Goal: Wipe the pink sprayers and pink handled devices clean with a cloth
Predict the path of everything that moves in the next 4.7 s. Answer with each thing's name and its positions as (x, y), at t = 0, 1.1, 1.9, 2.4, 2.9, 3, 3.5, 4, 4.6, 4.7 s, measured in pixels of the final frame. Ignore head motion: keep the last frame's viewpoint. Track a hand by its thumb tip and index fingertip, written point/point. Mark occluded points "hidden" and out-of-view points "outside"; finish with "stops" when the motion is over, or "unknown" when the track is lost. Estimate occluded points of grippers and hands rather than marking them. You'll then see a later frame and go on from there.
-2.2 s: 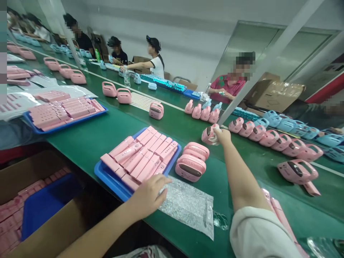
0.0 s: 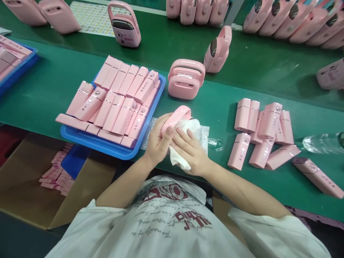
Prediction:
white cloth: (184, 143) (189, 134) (217, 119) (225, 119) (231, 125) (247, 116) (202, 141) (226, 122) (218, 125) (218, 125)
pink handled speaker: (175, 125) (178, 122) (196, 138) (204, 152) (203, 145) (202, 145) (193, 152) (195, 145) stops
left hand: (173, 129)/(178, 116) (172, 134)/(176, 116) (193, 158)/(187, 125) (196, 160)/(202, 135) (194, 158)/(196, 128) (196, 163)/(196, 135) (194, 167)/(187, 137) (192, 167)/(188, 143) (188, 165)/(184, 155) (189, 164)/(185, 155)
right hand: (178, 158)/(175, 135) (183, 152)/(172, 132) (224, 124)/(204, 116) (223, 122)/(212, 120) (235, 120)/(229, 116) (249, 115)/(245, 110) (200, 155)/(186, 146) (217, 125)/(212, 132) (212, 128)/(204, 134) (212, 128)/(205, 134)

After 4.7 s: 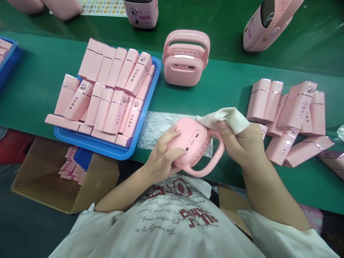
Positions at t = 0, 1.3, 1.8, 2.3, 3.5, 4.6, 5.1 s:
white cloth: (225, 119) (214, 123) (216, 124) (216, 123) (217, 124) (217, 122) (238, 110)
left hand: (190, 165)/(184, 157) (173, 152)/(174, 153) unknown
right hand: (217, 124)/(208, 130) (200, 141)/(194, 132) (199, 142)/(194, 137) (200, 141)/(192, 130) (200, 141)/(193, 134) (201, 137)/(192, 126) (255, 105)/(241, 101)

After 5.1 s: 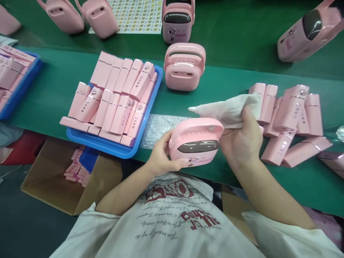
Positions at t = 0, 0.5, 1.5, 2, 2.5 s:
white cloth: (231, 110) (189, 138) (261, 105) (210, 16) (219, 24)
pink handled speaker: (195, 143) (180, 127) (178, 138) (160, 149) (158, 144)
pink handled speaker: (178, 23) (178, 23) (178, 23) (175, 12) (191, 14)
left hand: (189, 162)/(183, 132) (182, 143)/(177, 128) (167, 147)/(170, 130) (138, 153)/(163, 131) (135, 147)/(160, 131)
right hand: (247, 106)/(234, 103) (191, 156)/(175, 142) (293, 83)/(278, 80) outside (208, 3)/(210, 13)

